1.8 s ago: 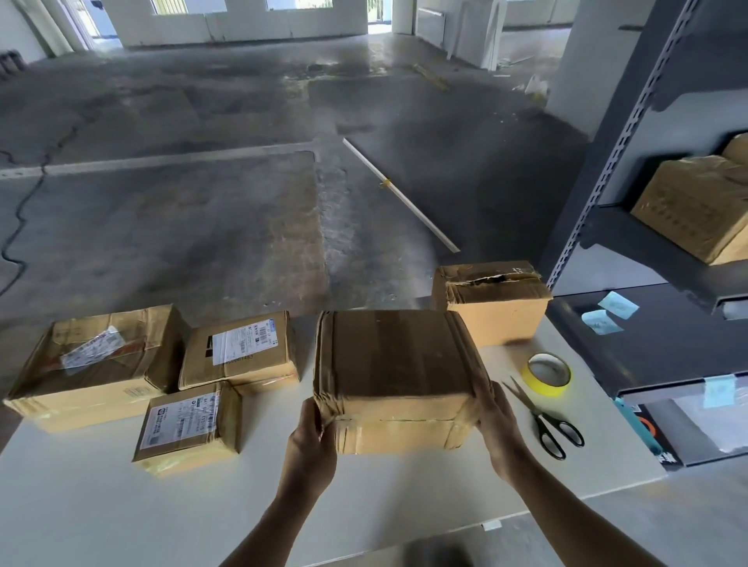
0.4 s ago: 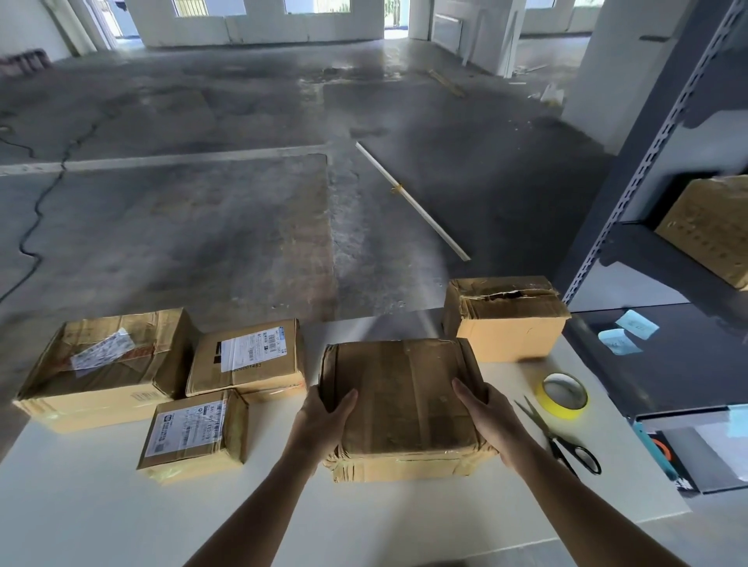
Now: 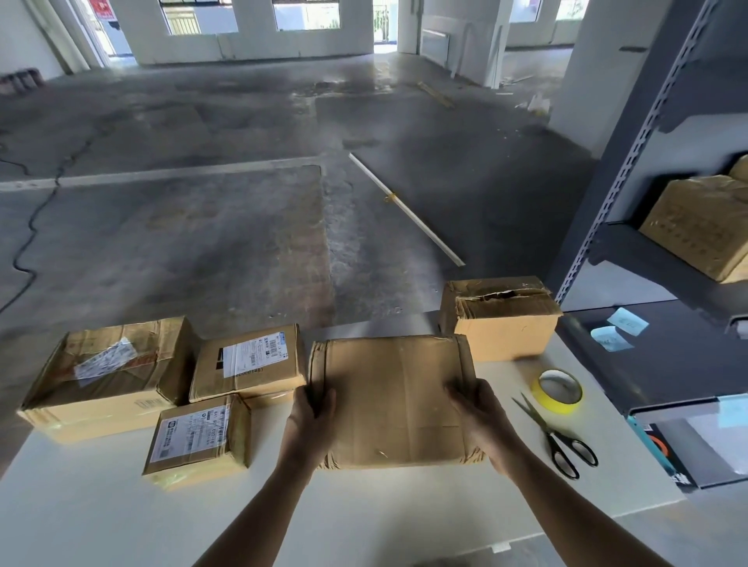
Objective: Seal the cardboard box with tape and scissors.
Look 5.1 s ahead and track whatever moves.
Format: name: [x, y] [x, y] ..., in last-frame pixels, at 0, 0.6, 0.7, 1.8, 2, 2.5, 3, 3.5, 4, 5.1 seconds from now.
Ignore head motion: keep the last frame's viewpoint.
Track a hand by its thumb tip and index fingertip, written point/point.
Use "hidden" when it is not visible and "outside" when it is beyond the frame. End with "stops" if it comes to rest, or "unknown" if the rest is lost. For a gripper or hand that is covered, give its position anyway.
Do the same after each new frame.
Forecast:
left hand: [331, 389]/[323, 395] [313, 375]/[330, 384] [310, 373]/[327, 380] [351, 388]/[327, 389] [326, 380]/[319, 388] [363, 379]/[320, 383] [345, 377]/[328, 388] [319, 372]/[319, 389] [359, 376]/[319, 376] [316, 370]/[313, 357]
right hand: [443, 386]/[454, 389] [476, 376]/[475, 400] [477, 367]/[470, 400] [446, 380]/[453, 389] [458, 375]/[456, 393] [426, 374]/[461, 379] [441, 372]/[461, 383] [474, 366]/[474, 374] [430, 373]/[460, 383] [459, 352]/[462, 377]

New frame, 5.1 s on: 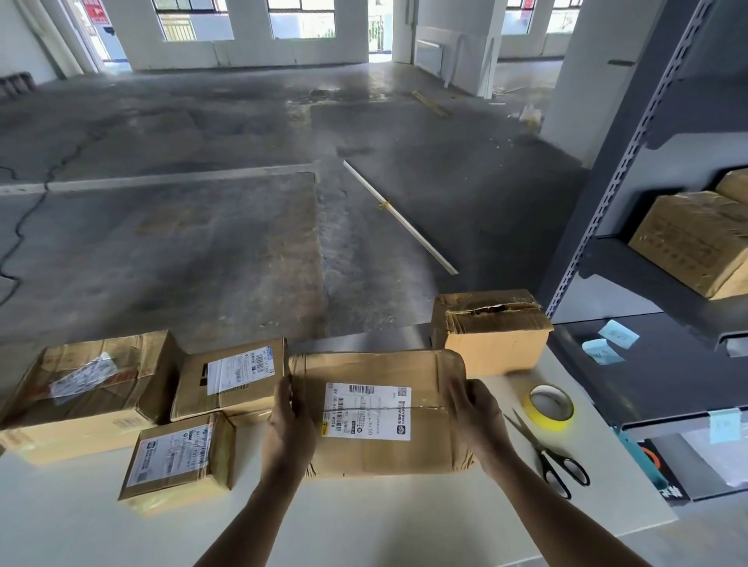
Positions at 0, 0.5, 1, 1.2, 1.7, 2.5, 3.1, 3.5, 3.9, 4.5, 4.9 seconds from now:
large taped cardboard box with white label: [380, 413] [386, 419] [386, 422] [386, 423] [390, 424] [392, 423] [370, 403] [365, 387] [338, 344] [273, 336] [194, 330]
left hand: [301, 390]/[299, 375] [311, 408]/[312, 403] [377, 428]/[372, 399] [376, 424]/[368, 405] [374, 431]/[361, 402] [344, 416]/[309, 399] [301, 402]/[277, 389] [289, 376]/[261, 365] [267, 331]/[239, 319] [160, 339]/[121, 339] [3, 337]/outside
right hand: [449, 371]/[451, 395] [457, 398]/[462, 391] [373, 421]/[377, 397] [381, 418]/[383, 387] [428, 395]/[443, 368] [449, 399]/[454, 413] [414, 387]/[427, 390] [417, 338]/[430, 350] [405, 291]/[408, 307] [312, 291]/[322, 304] [191, 299]/[210, 304]

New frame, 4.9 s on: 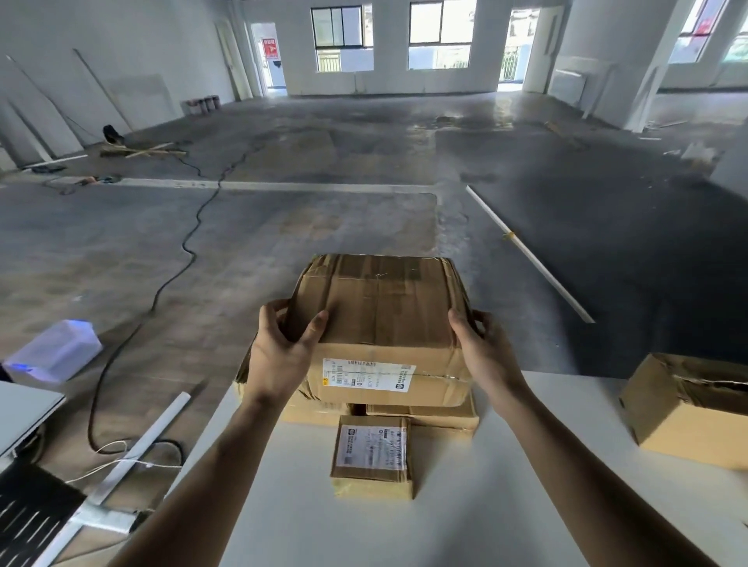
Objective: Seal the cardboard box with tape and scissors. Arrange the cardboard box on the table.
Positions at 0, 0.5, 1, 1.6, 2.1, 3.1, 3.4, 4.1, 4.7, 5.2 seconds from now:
large taped cardboard box with white label: [380, 331] [318, 324] [311, 337] [312, 336] [289, 335] stops
small cardboard box with torn top seam: [692, 409] [692, 409] [692, 409] [692, 409] [692, 409] [692, 409] [692, 409] [684, 419] [654, 432] [643, 432]
left hand: [324, 313]/[295, 301] [244, 303]/[225, 295] [236, 312]/[219, 303] [239, 307]/[228, 292] [341, 316]/[345, 314] [651, 440]/[675, 444] [676, 425]/[683, 419] [728, 411]/[691, 369] [725, 427]/[706, 348] [718, 422]/[704, 349]
right hand: [455, 310]/[460, 316] [355, 300]/[366, 301] [335, 311]/[354, 309] [343, 312]/[371, 301] [425, 327]/[429, 324] outside outside outside [741, 385]/outside [734, 384]/[747, 364]

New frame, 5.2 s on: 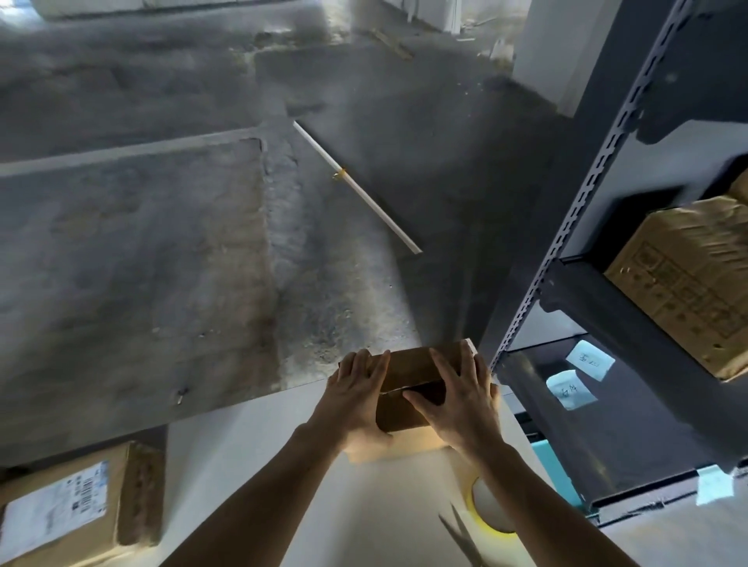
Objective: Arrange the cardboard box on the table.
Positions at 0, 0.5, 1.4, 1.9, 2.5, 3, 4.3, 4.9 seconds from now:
small cardboard box with torn top seam: [411, 397] [345, 440] outside outside outside outside outside outside
left hand: [396, 436]/[387, 346] [318, 510]/[294, 402] outside outside outside outside outside outside
right hand: [404, 389]/[432, 346] [329, 444]/[355, 388] outside outside outside/[252, 557] outside/[265, 540] outside outside

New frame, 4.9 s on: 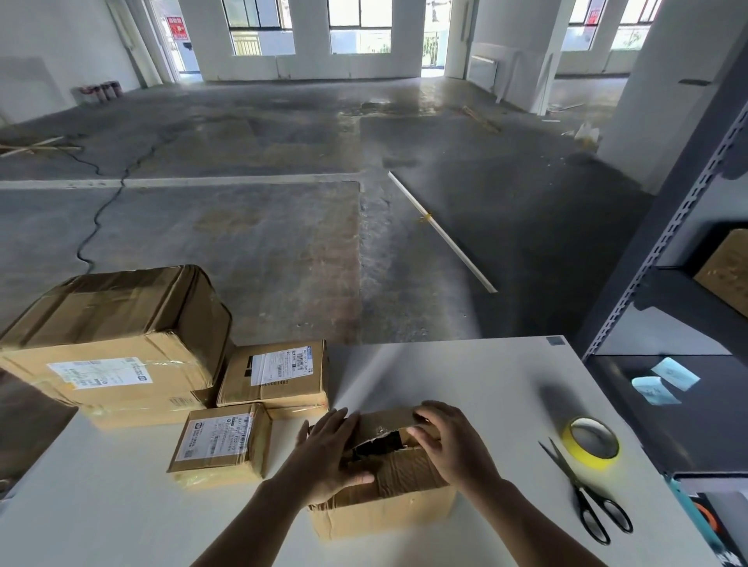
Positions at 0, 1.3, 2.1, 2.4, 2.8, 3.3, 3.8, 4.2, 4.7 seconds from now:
small cardboard box with torn top seam: [383, 471] [393, 462] [394, 464] [395, 462] [395, 452] stops
left hand: [374, 476]/[355, 406] [378, 443]/[372, 400] [364, 450]/[360, 403] [357, 465]/[346, 403] [357, 473]/[333, 395] [348, 440]/[343, 406] [339, 435]/[344, 405] [366, 444]/[361, 408] [455, 445]/[452, 421]
right hand: [410, 427]/[414, 412] [427, 438]/[445, 404] [415, 449]/[427, 418] [364, 455]/[371, 452] [359, 453]/[360, 429] [360, 453]/[361, 430] [378, 481]/[382, 438] [377, 468]/[384, 445] [462, 461]/[470, 444]

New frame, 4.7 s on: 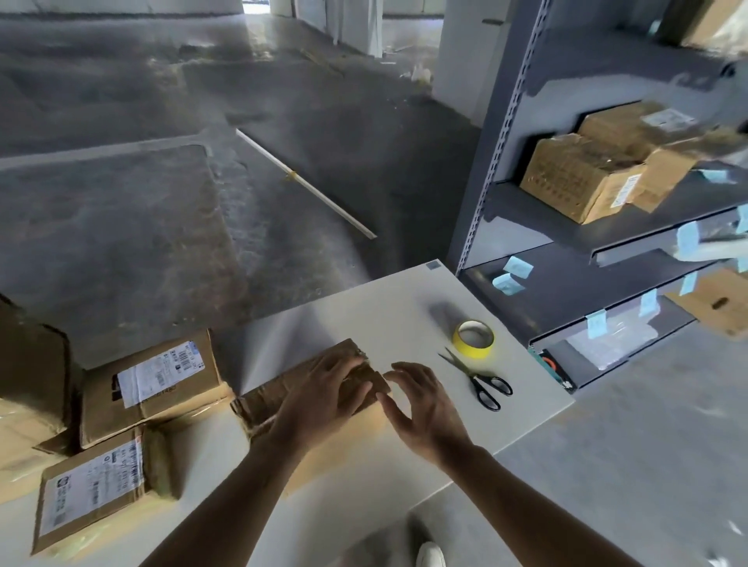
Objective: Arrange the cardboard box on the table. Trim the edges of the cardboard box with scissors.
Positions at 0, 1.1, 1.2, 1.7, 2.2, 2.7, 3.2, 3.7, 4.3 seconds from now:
black-handled scissors: [473, 378] [472, 374] [472, 374] [469, 381] [429, 365] [374, 364] [349, 388] [339, 396] [350, 387]
left hand: [371, 382]/[364, 362] [459, 378]/[452, 361] [457, 380]/[449, 363] [444, 377]/[435, 356] [416, 359]/[410, 338] [304, 398]/[289, 360] [274, 422]/[260, 382] [279, 419]/[257, 397] [304, 419]/[258, 399]
right hand: [381, 393]/[384, 376] [484, 391]/[485, 374] [485, 391]/[484, 376] [483, 394]/[478, 379] [440, 380]/[441, 372] [373, 385]/[382, 366] [345, 416]/[352, 391] [326, 424]/[343, 397] [356, 411]/[357, 387]

